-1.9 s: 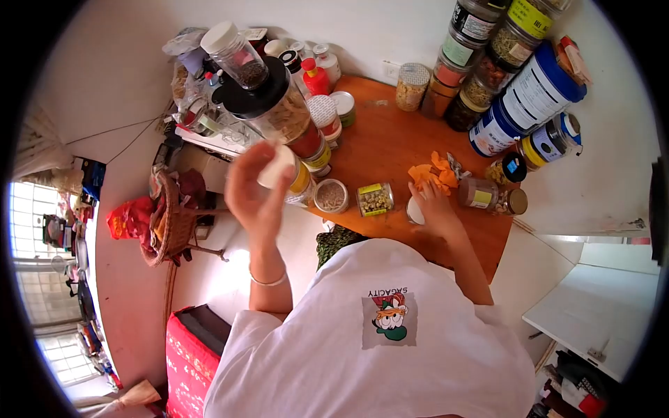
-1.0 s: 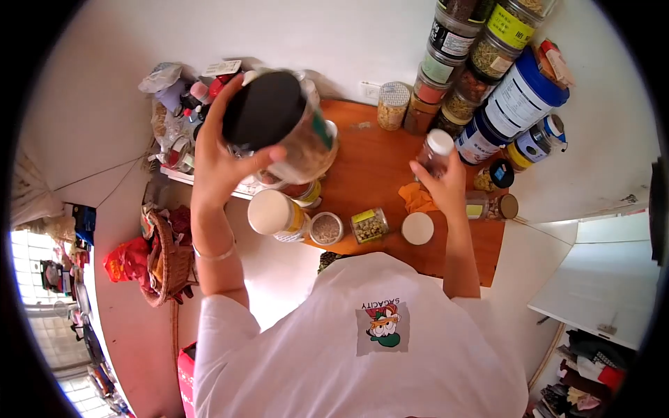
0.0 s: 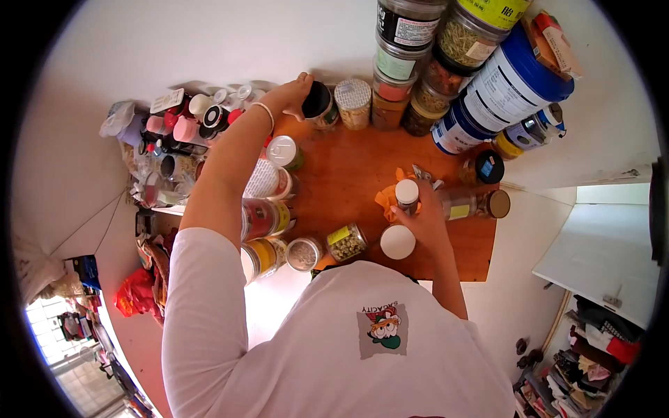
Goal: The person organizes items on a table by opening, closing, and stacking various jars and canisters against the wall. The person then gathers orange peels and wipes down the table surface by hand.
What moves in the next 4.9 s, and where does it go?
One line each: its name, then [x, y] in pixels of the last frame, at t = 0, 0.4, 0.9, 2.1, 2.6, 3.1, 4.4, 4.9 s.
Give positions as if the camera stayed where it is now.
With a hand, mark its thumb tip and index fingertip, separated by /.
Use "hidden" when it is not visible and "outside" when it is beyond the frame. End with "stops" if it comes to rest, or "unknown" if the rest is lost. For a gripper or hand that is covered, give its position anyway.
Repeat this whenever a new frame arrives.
small jar with white cap: [408, 199] [409, 200] [431, 198] [365, 207] stops
white-lidded jar with dark red contents: [397, 242] [397, 242] [397, 242] [393, 243] [402, 251] [403, 248] [347, 91] [347, 91]
silver-lidded jar of flower buds with yellow label: [345, 242] [345, 242] [345, 242] [350, 241] [364, 242] [363, 254] stops
clear jar of dried fruit with red label: [257, 217] [257, 217] [257, 217] [257, 217] [257, 217] [257, 217] [257, 217] [287, 205]
left hand: [300, 121]/[311, 80] [306, 121]/[320, 83] [286, 92]/[275, 86] [351, 260]/[338, 232] [369, 264]/[354, 233] [368, 276]/[353, 245] [366, 269]/[361, 241] [261, 265]/[217, 263]
right hand: [396, 209]/[408, 181] [397, 210]/[409, 182] [410, 210]/[432, 180] [391, 259]/[393, 224] [396, 264]/[401, 230] [398, 263]/[400, 230] [240, 232]/[193, 212] [292, 234]/[259, 192]

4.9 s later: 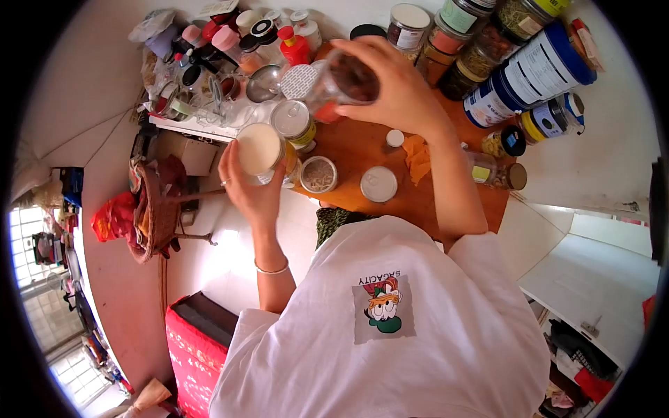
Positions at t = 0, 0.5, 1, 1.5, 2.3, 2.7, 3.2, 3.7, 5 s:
clear jar of dried fruit with red label: [344, 84] [439, 144] [445, 165] [428, 194] stops
cream-lidded jar with golden label: [264, 152] [335, 130] [364, 134] stops
pull-tab herb jar with yellow-green label: [294, 123] [294, 123] [294, 123] [290, 120] [450, 145] [447, 133] [436, 97] outside outside
pink-labelled jar with patterned lid: [300, 84] [300, 84] [300, 84] [300, 84] [300, 84] [292, 81] [270, 93] [279, 106] [269, 108]
left hand: [281, 160]/[234, 141] [344, 152]/[316, 106] [372, 148]/[359, 115] [291, 121]/[263, 108] [449, 175]/[447, 110] [307, 86]/[276, 65] [278, 101]/[247, 80] [295, 118]/[252, 91] [270, 119]/[242, 94]
right hand: [345, 107]/[335, 45] [438, 158]/[448, 112] [439, 181]/[450, 140] [420, 211]/[428, 168] [432, 163]/[475, 127] [430, 149]/[469, 110] [426, 113]/[456, 75] [401, 1]/outside [399, 37]/[398, 34]

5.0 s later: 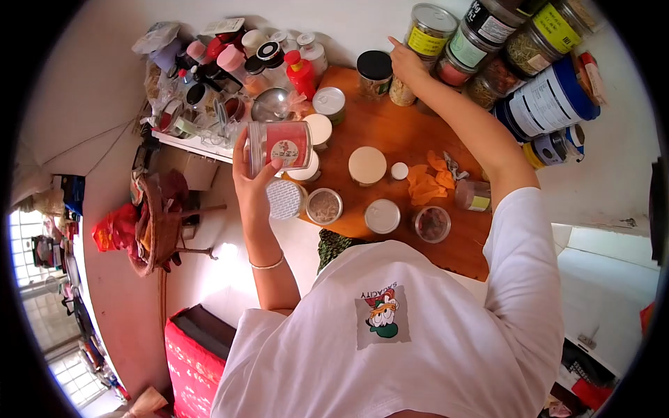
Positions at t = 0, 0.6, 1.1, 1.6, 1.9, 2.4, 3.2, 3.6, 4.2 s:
pink-labelled jar with patterned lid: [278, 146] [273, 154] [280, 153] [275, 165] [275, 166] [248, 170] [273, 171] [268, 178] hidden
silver-lidded jar with green label: [329, 104] [345, 71] [369, 25] [437, 3] [437, 3] [439, 9] stops
cream-lidded jar with white picture label: [318, 131] [318, 131] [318, 131] [318, 131] [318, 131] [315, 136] outside outside hidden
left hand: [280, 158]/[251, 128] [277, 167]/[247, 139] [285, 166]/[255, 137] [283, 179]/[250, 147] [280, 180]/[248, 150] [253, 180]/[221, 162] [277, 184]/[243, 156] [276, 191]/[240, 163] unknown
right hand: [406, 65]/[405, 61] [330, 109]/[312, 102] [392, 34]/outside [455, 4]/outside outside [325, 137]/[292, 132] outside outside unknown

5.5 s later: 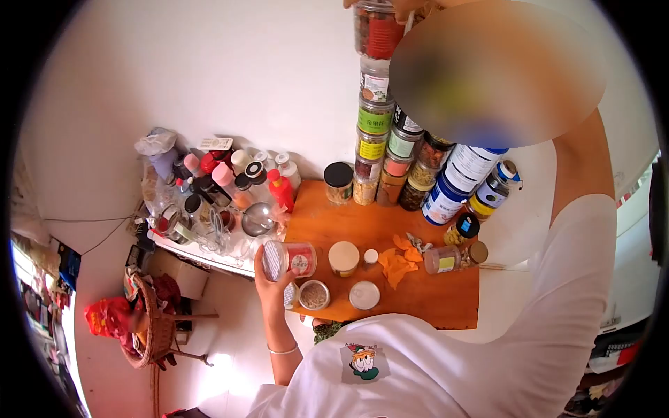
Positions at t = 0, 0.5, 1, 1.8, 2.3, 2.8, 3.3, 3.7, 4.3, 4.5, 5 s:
clear jar of dried fruit with red label: [377, 31] [384, 41] [381, 46] stops
pink-labelled jar with patterned lid: [290, 260] [282, 261] [293, 257] [404, 284] [398, 294] stops
clear jar of pale root slices: [314, 295] [314, 295] [314, 295] [314, 293] [325, 297] [338, 300] stops
tall jar with patterned lid and yellow sticker: [291, 296] [291, 296] [291, 296] [291, 296] [291, 296] [286, 290] [343, 260] [338, 192] outside stops
left hand: [296, 271]/[265, 246] [288, 270]/[258, 248] [288, 262]/[262, 243] [323, 292]/[303, 271] [330, 304]/[320, 277] [298, 298]/[267, 278] [349, 292]/[306, 245] [342, 235]/[324, 206] outside outside outside
right hand: [399, 16]/[361, 5] [391, 27]/[373, 20] [361, 152]/[314, 118] [396, 298]/[412, 268] [399, 313]/[416, 276] [394, 306]/[407, 271] [353, 304]/[370, 248] [386, 286]/[394, 231] [432, 246]/[434, 215] [447, 177]/[461, 136] [388, 58]/[401, 20]

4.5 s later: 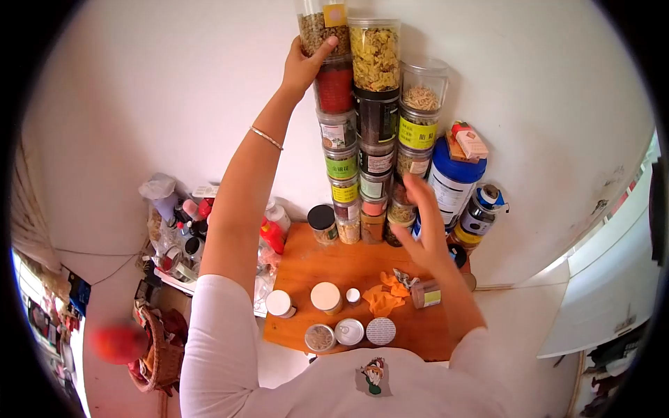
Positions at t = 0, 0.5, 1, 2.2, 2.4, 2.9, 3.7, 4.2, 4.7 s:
cream-lidded jar with golden label: [326, 298] [326, 298] [326, 298] [303, 295] stops
clear jar of pale root slices: [320, 338] [320, 338] [320, 338] [317, 311] [326, 282] [313, 221] [316, 210] stops
white-lidded jar with black and white label: [280, 304] [280, 304] [280, 304] [280, 304] [280, 304] [280, 304] [280, 304] [283, 301] [261, 299]
translucent brownish jar with small yellow label: [426, 294] [426, 294] [426, 294] [426, 294] [426, 294] [426, 294] [430, 292] [423, 307] [419, 312]
left hand: [335, 39]/[316, 37] [341, 40]/[320, 39] [317, 187]/[305, 162] [306, 299]/[287, 273] [330, 316]/[319, 277] [326, 242]/[310, 220] [313, 236]/[294, 216] [289, 313]/[278, 279] [258, 302]/[253, 288]
right hand: [392, 222]/[406, 178] [336, 106]/[340, 65] [373, 238]/[373, 216] [324, 325]/[317, 283] [322, 298]/[333, 252] [342, 281]/[360, 246] [431, 292]/[437, 301] [411, 317]/[436, 302] [401, 330]/[416, 309]

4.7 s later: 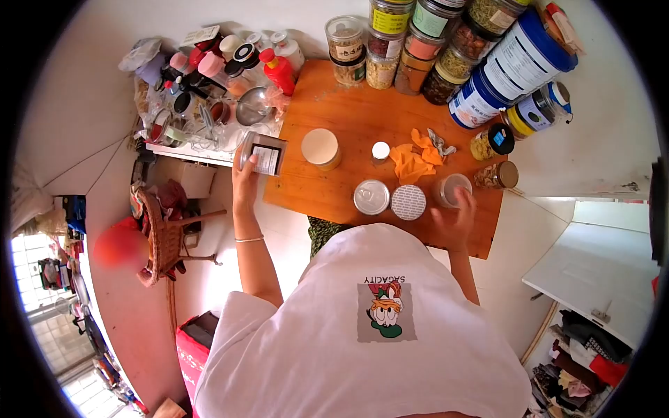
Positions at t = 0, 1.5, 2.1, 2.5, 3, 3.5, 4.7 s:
silver-lidded jar of flower buds with yellow label: [371, 196] [371, 196] [371, 196] [371, 196] [360, 170] [345, 185] [345, 185]
cream-lidded jar with golden label: [321, 148] [321, 148] [321, 148] [321, 148] [311, 152] [291, 181] [300, 182]
pink-labelled jar with patterned lid: [408, 202] [408, 202] [408, 202] [408, 202] [408, 202] [408, 202] [389, 180]
white-lidded jar with black and white label: [262, 154] [341, 10] [348, 13] stops
left hand: [259, 157]/[252, 140] [363, 39]/[334, 16] [356, 69]/[339, 48] [322, 108]/[323, 81] [323, 172]/[310, 141] [315, 192]/[284, 168] [315, 201]/[265, 176]
right hand: [434, 209]/[457, 189] [335, 141]/[345, 111] [352, 147]/[360, 122] [359, 181]/[356, 151] [368, 170]/[363, 150] [347, 191]/[340, 154] [413, 166]/[399, 156]

